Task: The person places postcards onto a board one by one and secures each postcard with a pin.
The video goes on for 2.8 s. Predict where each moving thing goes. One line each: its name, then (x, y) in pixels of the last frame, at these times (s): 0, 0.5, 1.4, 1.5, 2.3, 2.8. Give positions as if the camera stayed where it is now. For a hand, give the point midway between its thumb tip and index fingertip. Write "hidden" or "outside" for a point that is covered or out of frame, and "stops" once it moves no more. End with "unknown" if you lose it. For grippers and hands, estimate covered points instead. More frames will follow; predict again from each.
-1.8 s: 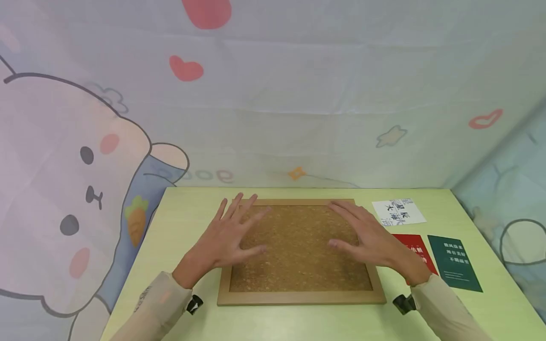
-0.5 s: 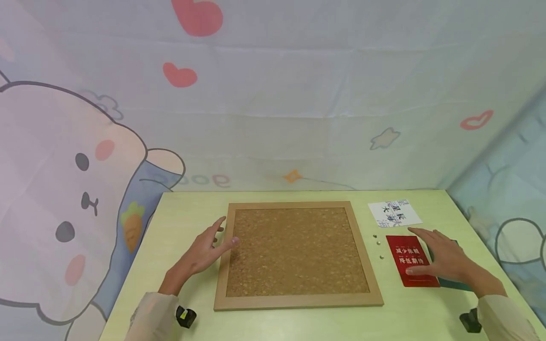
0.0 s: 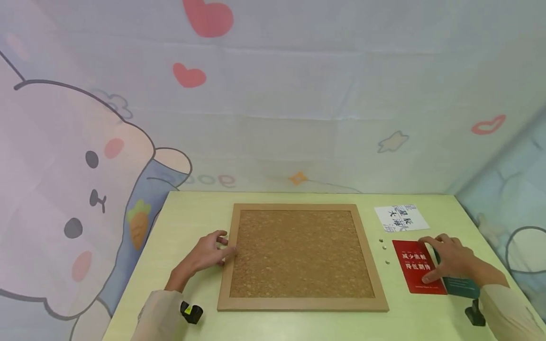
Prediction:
red postcard: (419, 266) (418, 266) (420, 261) (421, 260) (402, 237) (373, 222)
right hand: (410, 255) (408, 254) (409, 247) (408, 247) (389, 226) (362, 213)

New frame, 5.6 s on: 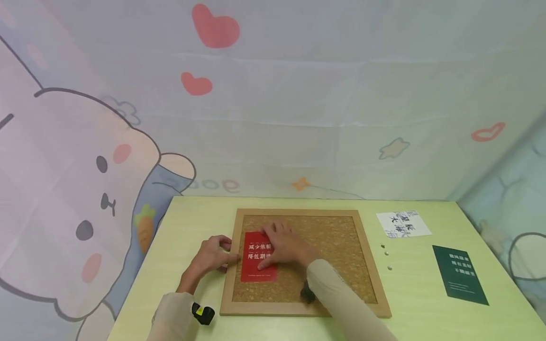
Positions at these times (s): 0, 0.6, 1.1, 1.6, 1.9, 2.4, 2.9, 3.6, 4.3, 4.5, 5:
small metal thumbtack: (390, 268) (390, 268) (390, 268) (390, 268) (390, 268) (390, 268) (390, 268) (390, 269) (388, 260) (386, 254) (377, 235)
right hand: (258, 243) (258, 244) (260, 239) (274, 232) (302, 234) (344, 247) (369, 262) (380, 266) (378, 256) (376, 250) (368, 233)

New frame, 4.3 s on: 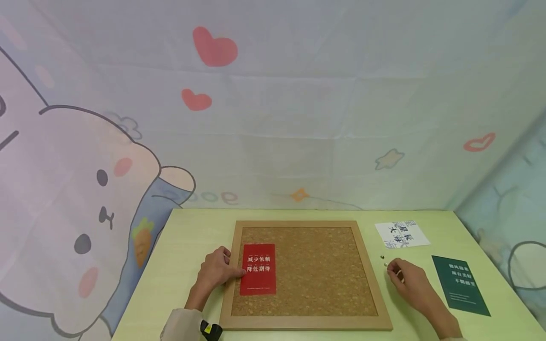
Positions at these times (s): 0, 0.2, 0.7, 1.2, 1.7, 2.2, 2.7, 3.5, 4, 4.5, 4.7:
small metal thumbtack: (388, 270) (386, 264) (376, 245) (355, 234) (328, 228) (301, 233) (278, 243) (262, 245) stops
right hand: (378, 266) (376, 259) (367, 242) (348, 232) (322, 227) (297, 231) (275, 240) (260, 244) stops

